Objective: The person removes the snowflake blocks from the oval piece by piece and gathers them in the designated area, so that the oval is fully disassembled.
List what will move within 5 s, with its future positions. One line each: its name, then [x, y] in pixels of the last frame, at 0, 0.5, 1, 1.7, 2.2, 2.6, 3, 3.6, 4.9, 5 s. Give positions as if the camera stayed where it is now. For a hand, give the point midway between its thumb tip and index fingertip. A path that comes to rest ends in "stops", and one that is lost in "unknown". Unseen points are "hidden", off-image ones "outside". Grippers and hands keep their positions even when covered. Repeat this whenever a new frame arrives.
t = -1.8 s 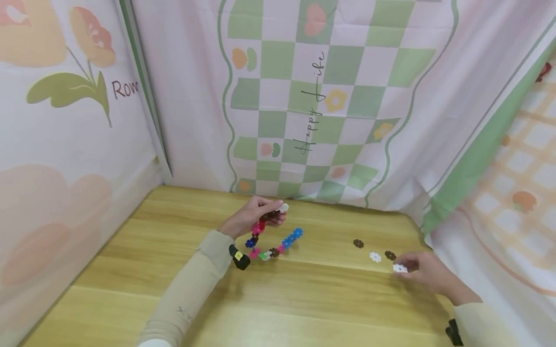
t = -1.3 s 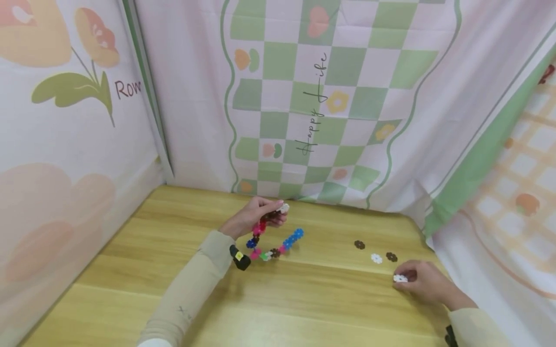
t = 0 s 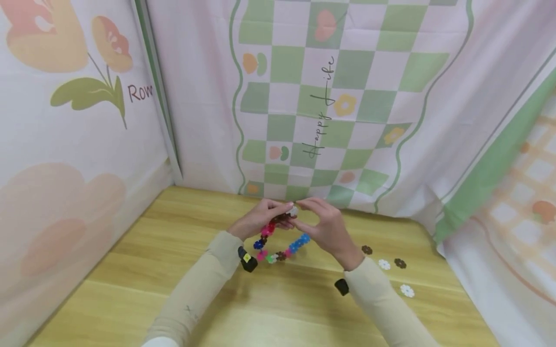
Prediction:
multicolored snowflake block chain: [271, 250] [271, 251] [272, 249] [274, 249] [273, 250] [272, 250] [271, 253] [275, 254] [282, 254] [282, 254]
white snowflake block: [293, 211] [293, 211] [295, 209] [299, 209] [301, 210] [301, 209] [299, 211] [301, 213] [308, 215] [307, 217]
pink snowflake block: [266, 232] [265, 234] [270, 231] [274, 231] [275, 231] [274, 229] [272, 232] [275, 233] [282, 233] [282, 233]
left hand: [307, 211] [306, 212] [304, 216] [307, 216] [308, 216] [308, 215] [306, 216] [309, 217] [317, 218] [318, 218]
right hand: [306, 214] [302, 212] [307, 210] [311, 211] [313, 212] [313, 212] [311, 212] [310, 214] [318, 217] [317, 217]

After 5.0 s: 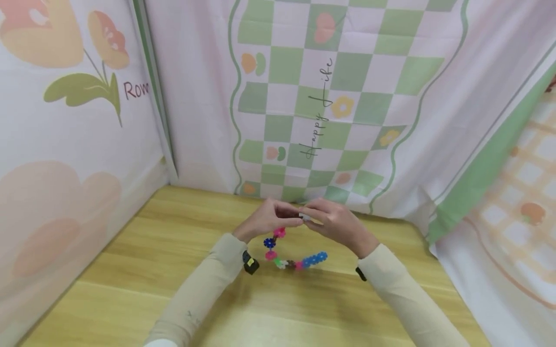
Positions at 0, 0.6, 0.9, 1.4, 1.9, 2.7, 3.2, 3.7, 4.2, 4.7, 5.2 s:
white snowflake block: [305, 217] [304, 217] [304, 217] [303, 218] [332, 216] [377, 278] [372, 286] stops
pink snowflake block: [279, 233] [279, 233] [278, 232] [277, 233] [270, 230] [267, 231] [267, 229] [269, 230] [270, 230] [270, 229] [275, 236]
left hand: [315, 218] [316, 218] [315, 217] [315, 219] [303, 218] [303, 220] [302, 219] [303, 217] [303, 214] [299, 214] [301, 224]
right hand: [315, 217] [312, 214] [313, 216] [312, 217] [340, 217] [382, 280] [373, 267] [318, 222] [300, 218] [300, 217] [306, 223]

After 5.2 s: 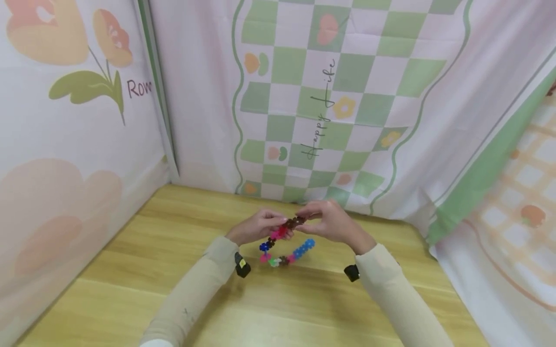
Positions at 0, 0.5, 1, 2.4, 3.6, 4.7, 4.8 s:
brown snowflake block: [298, 221] [302, 220] [303, 222] [304, 219] [306, 225] [356, 249] [359, 256]
right hand: [307, 223] [308, 225] [310, 227] [311, 222] [309, 226] [360, 252] [364, 259]

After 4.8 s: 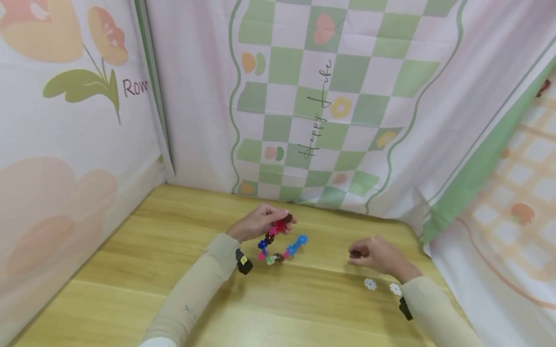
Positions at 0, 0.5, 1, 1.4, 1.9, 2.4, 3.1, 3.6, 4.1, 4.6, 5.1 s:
brown snowflake block: [355, 254] [357, 267] stops
brown snowflake block: [288, 218] [290, 219] [289, 217] [287, 215] [288, 215] [295, 213] [303, 214] [343, 229] [345, 253] stops
red snowflake block: [281, 226] [283, 227] [281, 224] [279, 222] [279, 222] [287, 218] [293, 219] [287, 219] [286, 221] stops
right hand: [359, 258] [361, 270] [338, 236] [302, 218] [297, 215] [305, 213] [315, 213] [350, 233] [352, 255] [343, 234] [303, 226]

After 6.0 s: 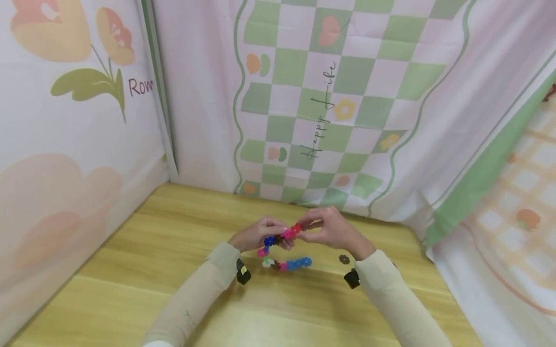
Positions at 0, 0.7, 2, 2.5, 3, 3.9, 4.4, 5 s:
red snowflake block: [295, 229] [301, 232] [344, 243] [341, 247] stops
pink snowflake block: [288, 234] [293, 236] [282, 232] [284, 225] [285, 223] [288, 222] [289, 220] [294, 215]
left hand: [303, 234] [306, 237] [294, 232] [297, 226] [297, 223] [298, 228] [298, 227] [303, 222]
right hand: [308, 233] [307, 236] [351, 247] [343, 225] [299, 224] [300, 223] [301, 220] [306, 216]

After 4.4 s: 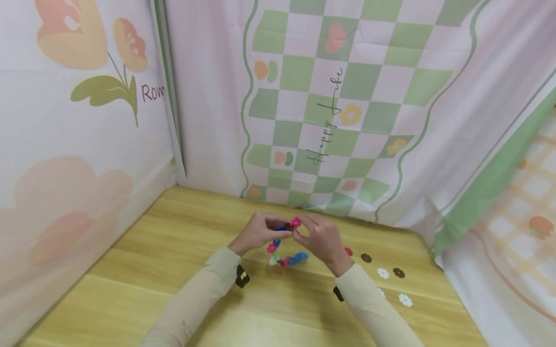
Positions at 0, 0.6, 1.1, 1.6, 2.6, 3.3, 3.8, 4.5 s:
pink snowflake block: [295, 223] [301, 218] [334, 211] [338, 248] [335, 257] stops
left hand: [304, 230] [310, 225] [297, 229] [294, 230] [298, 231] [298, 237] stops
right hand: [308, 224] [312, 219] [342, 215] [347, 252] [317, 232] [298, 239] stops

